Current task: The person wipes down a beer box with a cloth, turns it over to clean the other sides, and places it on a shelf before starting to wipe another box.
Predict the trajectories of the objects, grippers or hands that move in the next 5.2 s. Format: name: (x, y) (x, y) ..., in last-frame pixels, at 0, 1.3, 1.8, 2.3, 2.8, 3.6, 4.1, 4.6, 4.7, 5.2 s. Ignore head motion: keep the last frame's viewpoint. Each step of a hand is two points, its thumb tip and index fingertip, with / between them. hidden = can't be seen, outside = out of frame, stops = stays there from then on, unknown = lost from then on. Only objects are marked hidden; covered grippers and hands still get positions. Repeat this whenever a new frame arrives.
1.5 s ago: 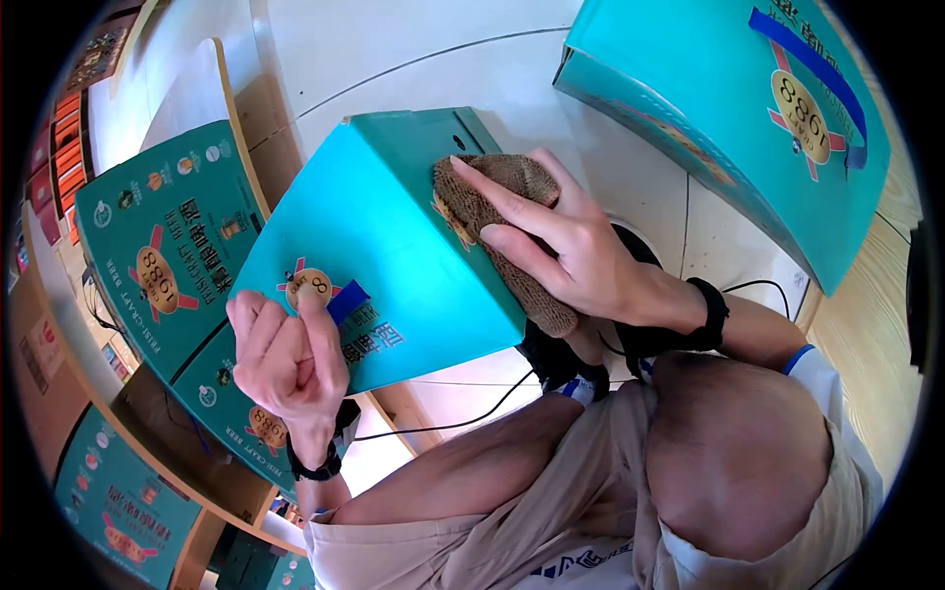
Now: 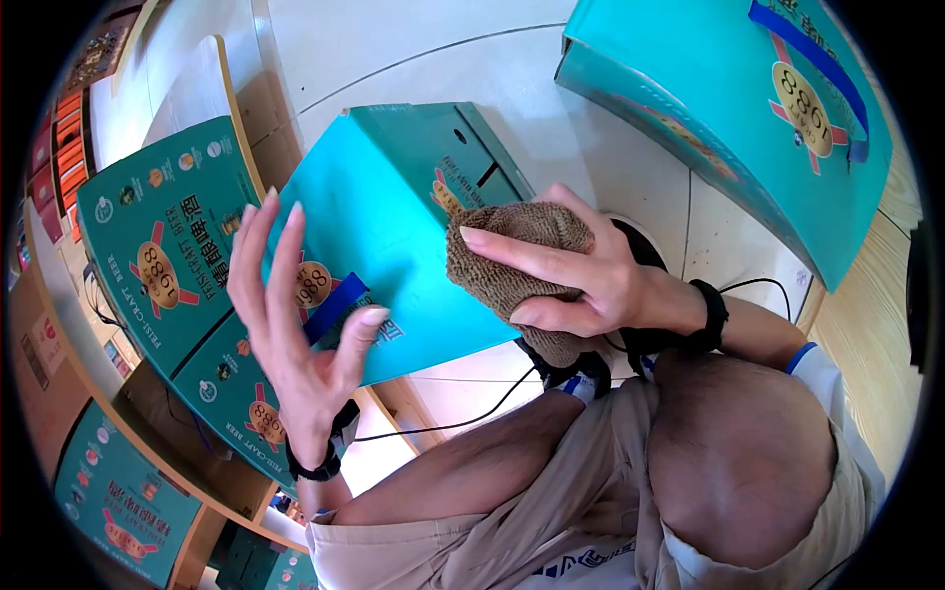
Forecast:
brown cloth: (517, 268) (532, 234) (536, 226) (540, 212) (549, 226) (585, 268) (558, 177) (492, 156) (494, 158) (517, 185)
right hand: (511, 308)/(469, 232) (511, 230)/(484, 174) (515, 218)/(490, 166) (523, 199)/(503, 154) (523, 208)/(506, 169) (551, 236)/(539, 219) (536, 141)/(516, 106) (456, 130)/(421, 91) (461, 133)/(425, 96) (485, 162)/(452, 124)

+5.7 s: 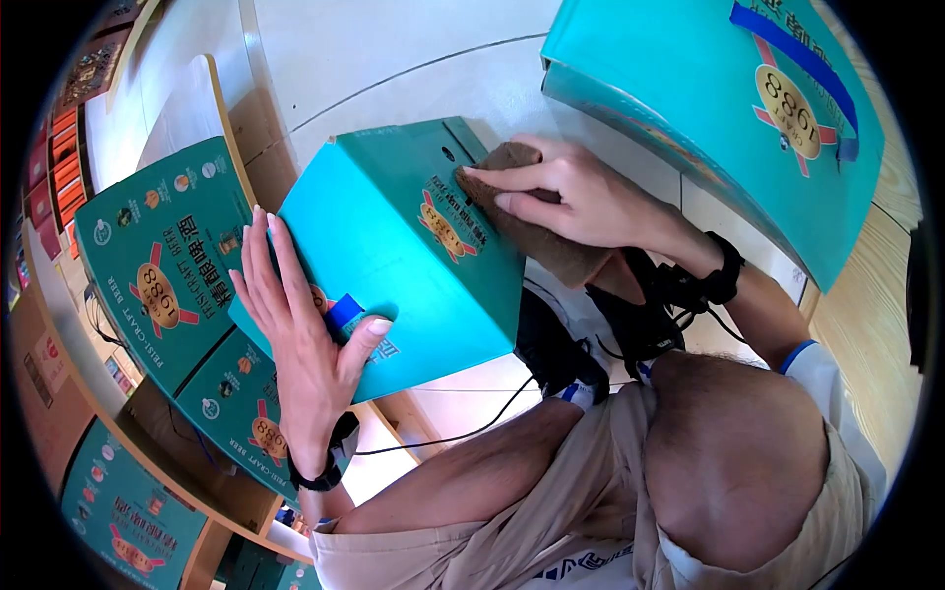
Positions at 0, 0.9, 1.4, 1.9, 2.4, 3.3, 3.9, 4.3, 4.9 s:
brown cloth: (537, 214) (500, 174) (523, 193) (539, 217) (537, 178) (516, 169) (512, 174) (536, 171) (536, 185)
right hand: (502, 199)/(468, 166) (457, 146)/(440, 114) (481, 167)/(464, 144) (493, 191)/(472, 163) (510, 139)/(501, 117) (482, 138)/(456, 115) (478, 147)/(446, 120) (506, 135)/(487, 112) (499, 157)/(474, 132)

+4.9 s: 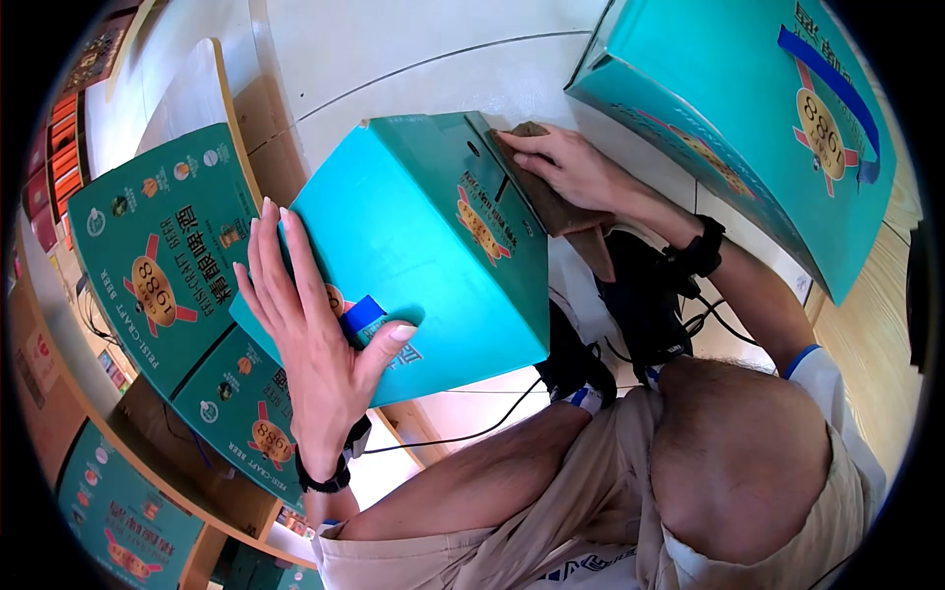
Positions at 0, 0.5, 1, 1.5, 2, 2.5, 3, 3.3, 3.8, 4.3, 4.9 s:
brown cloth: (555, 186) (554, 200) (578, 197) (567, 212) (574, 221) (573, 230) (589, 228) (582, 241) (586, 251) (585, 260) (588, 231)
right hand: (518, 155)/(493, 128) (522, 167)/(493, 138) (549, 160)/(531, 137) (538, 179)/(517, 151) (539, 190)/(513, 159) (542, 200)/(514, 166) (560, 192)/(542, 172) (554, 203)/(537, 186) (555, 215)/(535, 190) (555, 226)/(532, 191) (540, 195)/(537, 177)

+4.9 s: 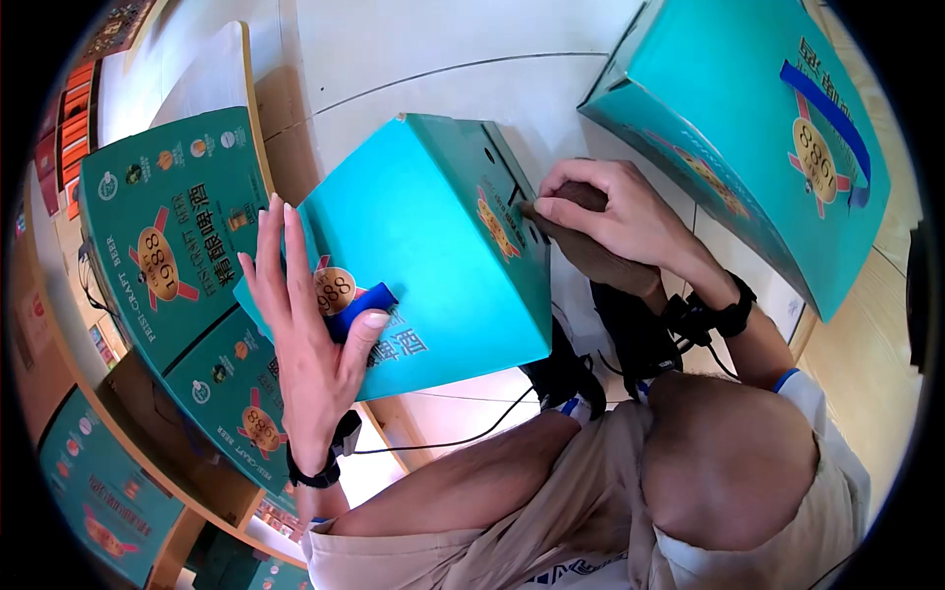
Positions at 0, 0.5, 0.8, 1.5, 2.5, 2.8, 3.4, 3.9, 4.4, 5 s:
teal beer box with blue handle: (413, 258) (388, 273) (380, 281) (404, 268) (391, 272) (398, 273) (408, 271) (411, 273) (412, 271) hidden
brown cloth: (591, 242) (558, 229) (562, 232) (613, 274) (443, 215) (476, 220) (500, 202) (514, 202) (571, 195) (520, 153)
left hand: (397, 306)/(291, 205) (296, 289)/(256, 253) (298, 292)/(256, 256) (331, 298)/(276, 218) (373, 356)/(254, 222) (371, 320)/(254, 219) stops
right hand: (548, 204)/(546, 188) (459, 220)/(423, 123) (461, 240)/(436, 122) (568, 330)/(554, 230) (450, 265)/(401, 218) (457, 231)/(409, 213) (462, 208)/(439, 197) (480, 211)/(462, 193) (534, 193)/(524, 179) (488, 140)/(477, 122)

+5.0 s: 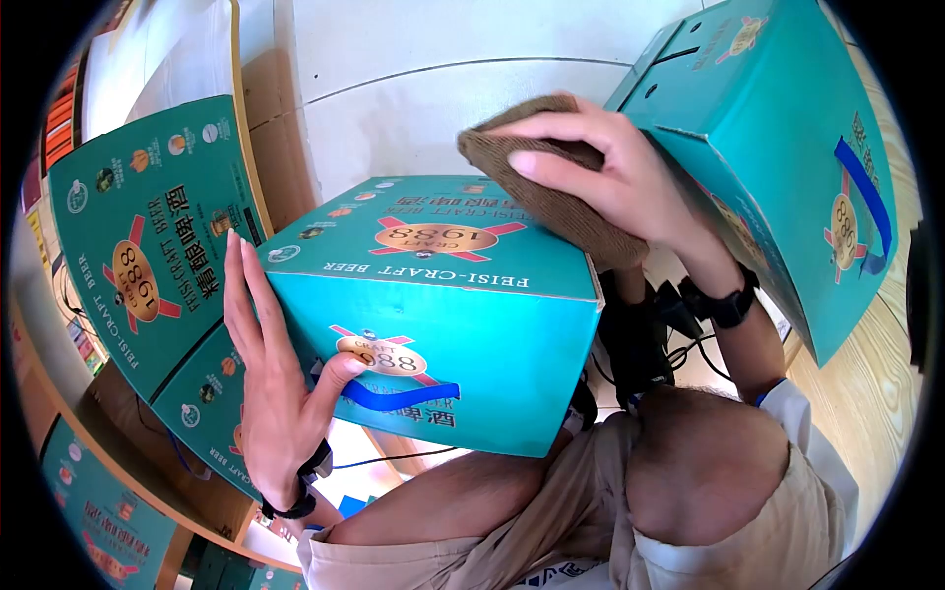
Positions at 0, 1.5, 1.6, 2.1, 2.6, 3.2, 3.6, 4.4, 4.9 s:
teal beer box with blue handle: hidden hidden hidden (424, 304) (424, 305) (423, 305) (423, 306) (426, 326) (399, 400)
brown cloth: (549, 177) (537, 185) (552, 189) (599, 207) (495, 168) (502, 178) (524, 179) (611, 226) (652, 307)
right hand: (518, 160)/(502, 135) (500, 182)/(508, 178) (512, 180)/(520, 176) (560, 183)/(563, 178) (453, 164)/(439, 149) (453, 178)/(454, 176) (481, 175)/(487, 170) (582, 193)/(583, 188) (635, 293)/(600, 284)

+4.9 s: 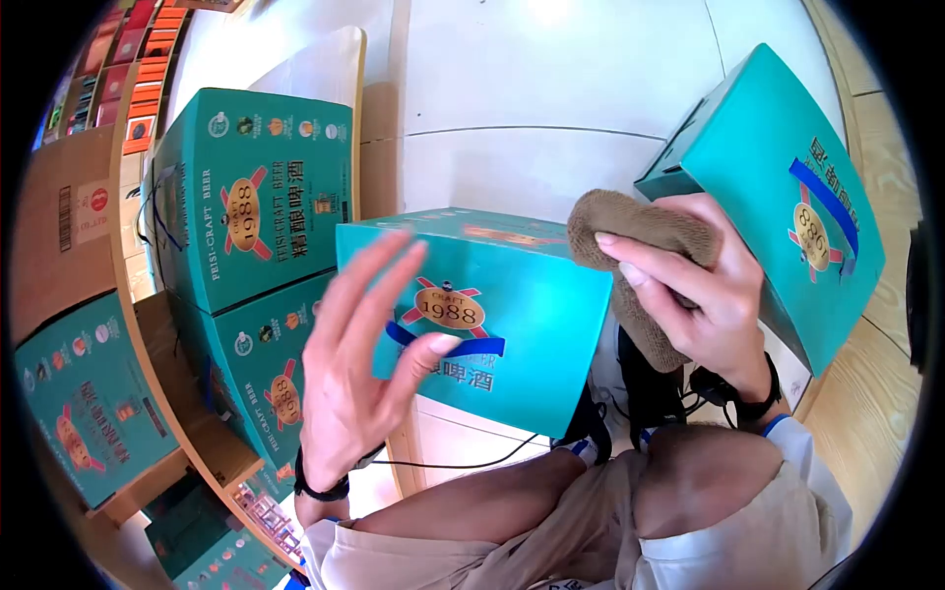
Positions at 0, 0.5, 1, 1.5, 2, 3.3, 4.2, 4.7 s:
teal beer box with blue handle: (472, 310) (472, 310) (472, 310) (467, 276) (470, 263) (469, 261) (470, 273) (473, 273)
brown cloth: (644, 263) (532, 239) (250, 158) (436, 205) (440, 216) (387, 209) (349, 172) (484, 209)
left hand: (452, 335)/(414, 243) (583, 403)/(476, 183) (242, 190)/(225, 144) (391, 232)/(459, 187) (438, 231)/(434, 213) (376, 210)/(378, 210) (342, 153)/(343, 154) (475, 213)/(487, 206)
right hand: (636, 264)/(609, 233) (578, 442)/(596, 120) (545, 290)/(528, 238) (524, 300)/(511, 192) (532, 287)/(498, 238) (537, 286)/(506, 237) (533, 280)/(502, 233) (537, 285)/(505, 242)

